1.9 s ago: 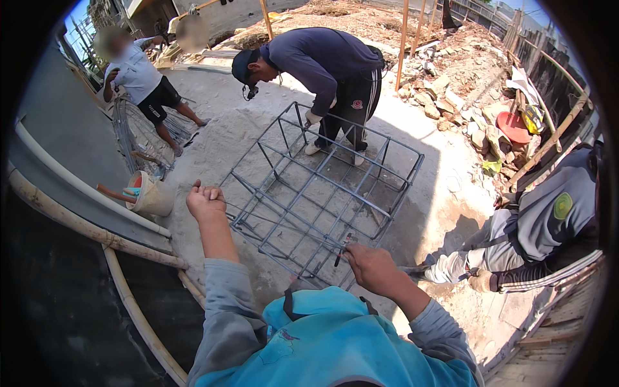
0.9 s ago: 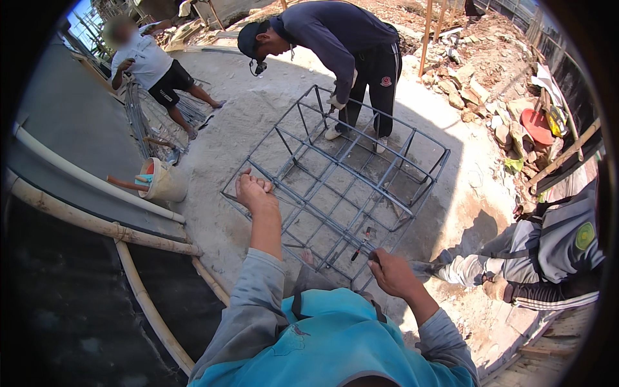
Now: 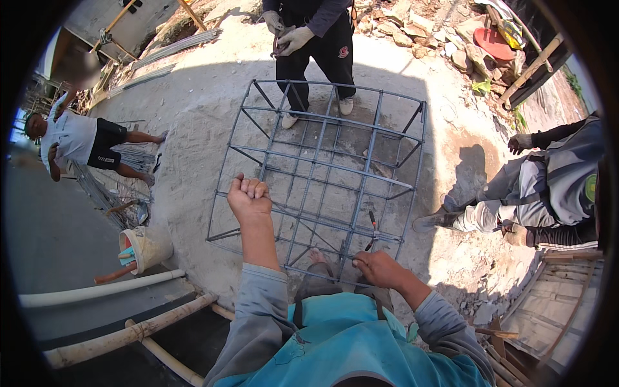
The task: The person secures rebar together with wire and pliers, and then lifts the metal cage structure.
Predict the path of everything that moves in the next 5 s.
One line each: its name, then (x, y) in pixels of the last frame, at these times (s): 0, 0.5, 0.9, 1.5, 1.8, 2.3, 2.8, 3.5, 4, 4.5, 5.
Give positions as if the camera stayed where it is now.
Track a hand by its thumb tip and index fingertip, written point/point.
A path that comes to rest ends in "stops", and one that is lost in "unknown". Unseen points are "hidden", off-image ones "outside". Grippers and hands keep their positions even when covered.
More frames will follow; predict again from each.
thin tie wire: (308, 229) (338, 244) (351, 211) (358, 181) (357, 188) (355, 190) (359, 189) (353, 195) (351, 198) (356, 192) (361, 190)
left hand: (234, 180)/(237, 178) (326, 207)/(329, 205) (343, 188)/(347, 187) (351, 176)/(349, 175) (354, 177)/(355, 177) (354, 181)/(354, 179) (358, 181)/(358, 179) (358, 182)/(358, 180) (354, 187)/(357, 180) (356, 186)/(358, 178) (359, 187)/(363, 181)
right hand: (358, 266)/(356, 270) (353, 260)/(351, 250) (366, 222)/(361, 218) (373, 188)/(367, 188) (367, 190)/(362, 189) (363, 190)/(359, 191) (372, 185)/(372, 186) (347, 197)/(347, 195) (351, 206)/(348, 205) (360, 189)/(359, 189) (360, 189)/(356, 192)

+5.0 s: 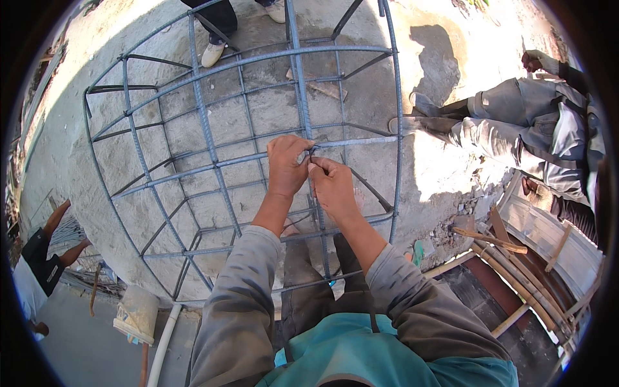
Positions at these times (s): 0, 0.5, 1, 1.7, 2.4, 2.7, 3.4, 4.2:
black and orange handled pliers: (350, 206) (350, 206) (350, 206) (350, 206) (351, 206) (361, 224) (364, 189) (331, 158)
thin tie wire: (312, 153) (322, 143) (328, 139) (330, 138) (330, 171) (330, 171) (357, 153) (359, 155)
left hand: (309, 157)/(311, 146) (313, 145)/(316, 143) (301, 139)/(302, 122) (273, 235)/(269, 219) (354, 242)/(350, 227) (364, 248)/(359, 234) (326, 181)/(332, 172) (348, 209)/(360, 198)
right hand: (312, 166)/(306, 170) (327, 145)/(332, 144) (326, 141)/(328, 147) (327, 143)/(335, 141) (368, 208)/(354, 206) (375, 226)/(368, 223) (416, 206)/(411, 197) (392, 131)/(392, 120)

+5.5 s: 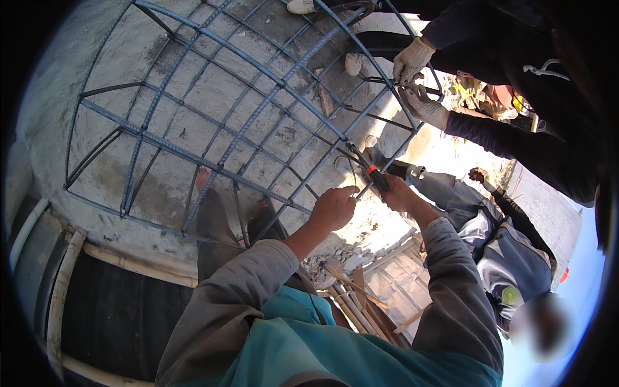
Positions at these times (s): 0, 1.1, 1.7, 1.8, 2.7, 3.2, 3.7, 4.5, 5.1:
black and orange handled pliers: (370, 169) (386, 170) (377, 175) (376, 174) (382, 169) (377, 175) (375, 176) (381, 167) (378, 172)
thin tie wire: (352, 174) (347, 152) (340, 158) (341, 159) hidden hidden hidden hidden hidden
left hand: (351, 199)/(356, 189) (376, 171)/(385, 165) (369, 190)/(387, 178) (373, 193)/(390, 179) (371, 185)/(386, 160) (373, 179)/(382, 170) (369, 179)/(376, 175) (364, 150)/(372, 155) (366, 152)/(365, 156)
right hand: (384, 192)/(381, 187) (392, 197)/(407, 170) (378, 198)/(387, 192) (382, 196)/(380, 197) (383, 199)/(402, 187) (398, 180)/(385, 202) (392, 189)/(372, 198) (399, 179)/(384, 192) (392, 187)/(384, 187)

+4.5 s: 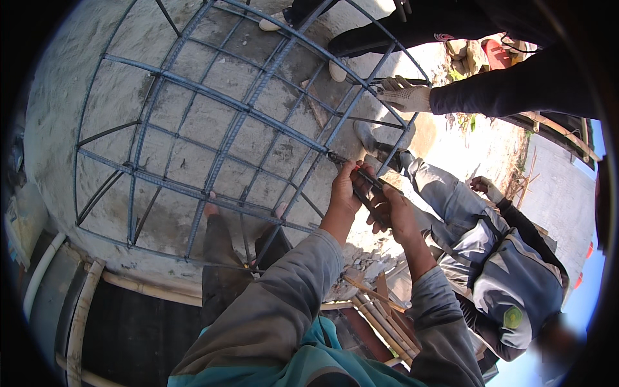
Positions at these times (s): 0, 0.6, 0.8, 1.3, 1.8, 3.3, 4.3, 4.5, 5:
black and orange handled pliers: (361, 178) (359, 182) (351, 186) (347, 188) (359, 172) (322, 294) (331, 279) (328, 278) (325, 279)
left hand: (349, 160)/(360, 164) (354, 161)/(354, 165) (350, 171)/(355, 175) (337, 166)/(347, 175) (346, 160)/(360, 166) (148, 257)/(153, 250) (181, 316)/(186, 312) (178, 318)/(183, 313) (187, 323)/(190, 319)
right hand: (387, 186)/(373, 202) (381, 196)/(374, 196) (379, 210)/(358, 216) (350, 226)/(352, 207) (381, 210)/(376, 181) (311, 313)/(313, 308) (332, 290)/(331, 285) (326, 290)/(327, 285) (325, 294)/(327, 288)

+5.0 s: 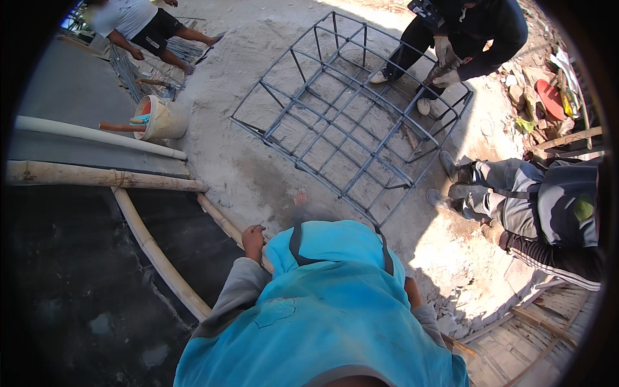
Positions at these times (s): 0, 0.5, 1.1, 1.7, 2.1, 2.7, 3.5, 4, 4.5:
black and orange handled pliers: (398, 249) (395, 249) (400, 246) (369, 195) (363, 194) (335, 207) (336, 212) (312, 172) (311, 160)
thin tie wire: hidden hidden (259, 177) (340, 189) (327, 178) (306, 176) (314, 185) hidden hidden
left hand: (257, 228)/(263, 228) (251, 221)/(255, 221) (255, 171)/(258, 170) (331, 176)/(332, 175) (321, 168)/(322, 167) (299, 162)/(301, 162) (302, 174)/(306, 173) (287, 133)/(291, 133) (283, 106)/(292, 115)
right hand: (395, 280)/(398, 280) (392, 262)/(393, 262) (394, 261)/(394, 260) (361, 218)/(362, 216) (355, 215)/(356, 220) (343, 231)/(344, 226) (340, 233)/(344, 225) (308, 197)/(312, 186) (293, 173)/(304, 170)

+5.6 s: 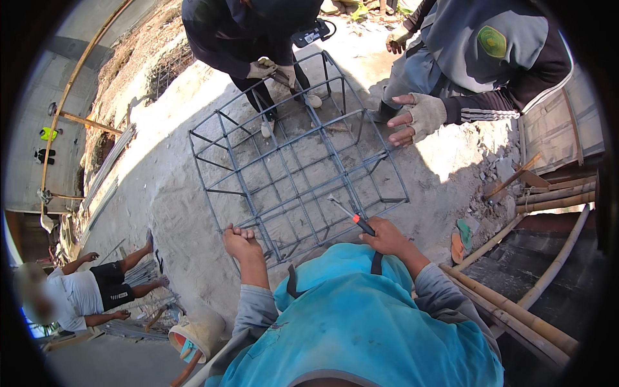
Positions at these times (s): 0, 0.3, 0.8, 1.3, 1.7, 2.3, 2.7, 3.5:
black and orange handled pliers: (356, 219) (393, 243) (381, 277) (367, 309) (382, 296) (398, 283) (398, 283) hidden
thin tie wire: hidden (236, 227) (259, 232) (284, 238) (303, 242) (367, 268) (402, 293) hidden
left hand: (229, 228)/(231, 224) (218, 222)/(221, 217) (243, 192)/(243, 186) (242, 195)/(243, 194) (300, 228)/(302, 228) (368, 265)/(368, 265) (348, 264)/(350, 260) (263, 261)/(265, 259)
right hand: (364, 238)/(369, 235) (390, 261)/(394, 260) (354, 314)/(356, 318) (360, 309)/(357, 309) (373, 302)/(369, 304) (381, 286)/(383, 285) (394, 304)/(397, 305) (381, 268)/(383, 264)

